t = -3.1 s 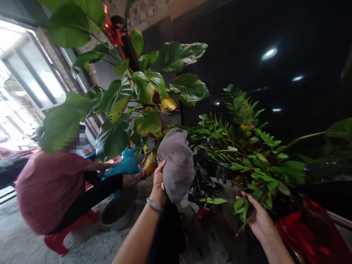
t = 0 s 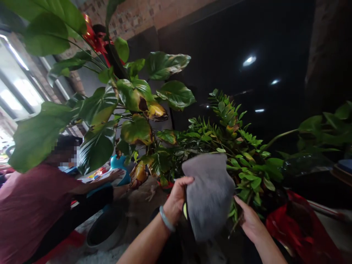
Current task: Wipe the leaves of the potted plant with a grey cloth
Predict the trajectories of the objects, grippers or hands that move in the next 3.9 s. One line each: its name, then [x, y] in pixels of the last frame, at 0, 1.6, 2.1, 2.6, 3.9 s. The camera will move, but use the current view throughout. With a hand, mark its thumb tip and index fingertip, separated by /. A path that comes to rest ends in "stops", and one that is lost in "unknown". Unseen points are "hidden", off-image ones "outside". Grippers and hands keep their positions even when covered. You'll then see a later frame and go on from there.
grey cloth with yellow-green underside: [209, 194] [242, 248] [286, 243] [332, 237] [319, 175]
left hand: [194, 183]/[201, 179] outside/[240, 257] [222, 228]/[220, 224] [237, 211]/[221, 176] [208, 189]/[205, 187]

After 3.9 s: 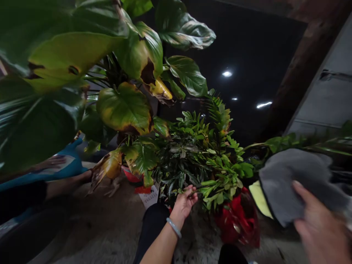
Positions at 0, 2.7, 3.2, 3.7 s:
grey cloth with yellow-green underside: [297, 185] [177, 184] [215, 172] [174, 184]
right hand: [282, 189]/[292, 184] [182, 184]/[185, 181] [215, 175]/[217, 174] [185, 188]/[187, 182]

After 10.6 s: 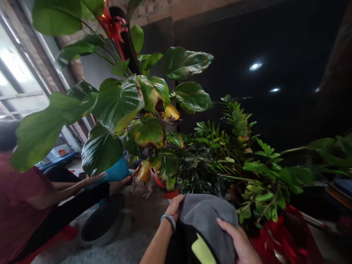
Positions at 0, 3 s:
grey cloth with yellow-green underside: [209, 224] [259, 252]
right hand: [219, 213]/[221, 213] [281, 252]/[273, 247]

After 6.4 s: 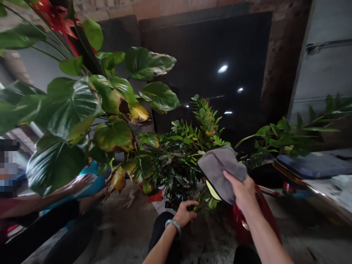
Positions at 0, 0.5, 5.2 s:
grey cloth with yellow-green underside: [221, 172] [212, 183] [142, 189]
left hand: [194, 216]/[199, 205] [195, 209]/[196, 204] unknown
right hand: [224, 171]/[227, 168] [220, 181]/[223, 175] [154, 189]/[158, 182]

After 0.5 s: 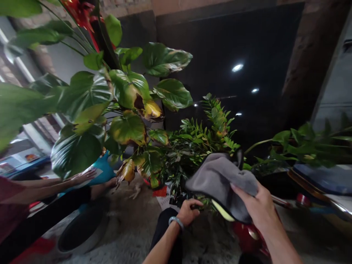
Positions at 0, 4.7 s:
grey cloth with yellow-green underside: [223, 185] [152, 183]
right hand: [232, 183]/[234, 177] [164, 183]/[167, 177]

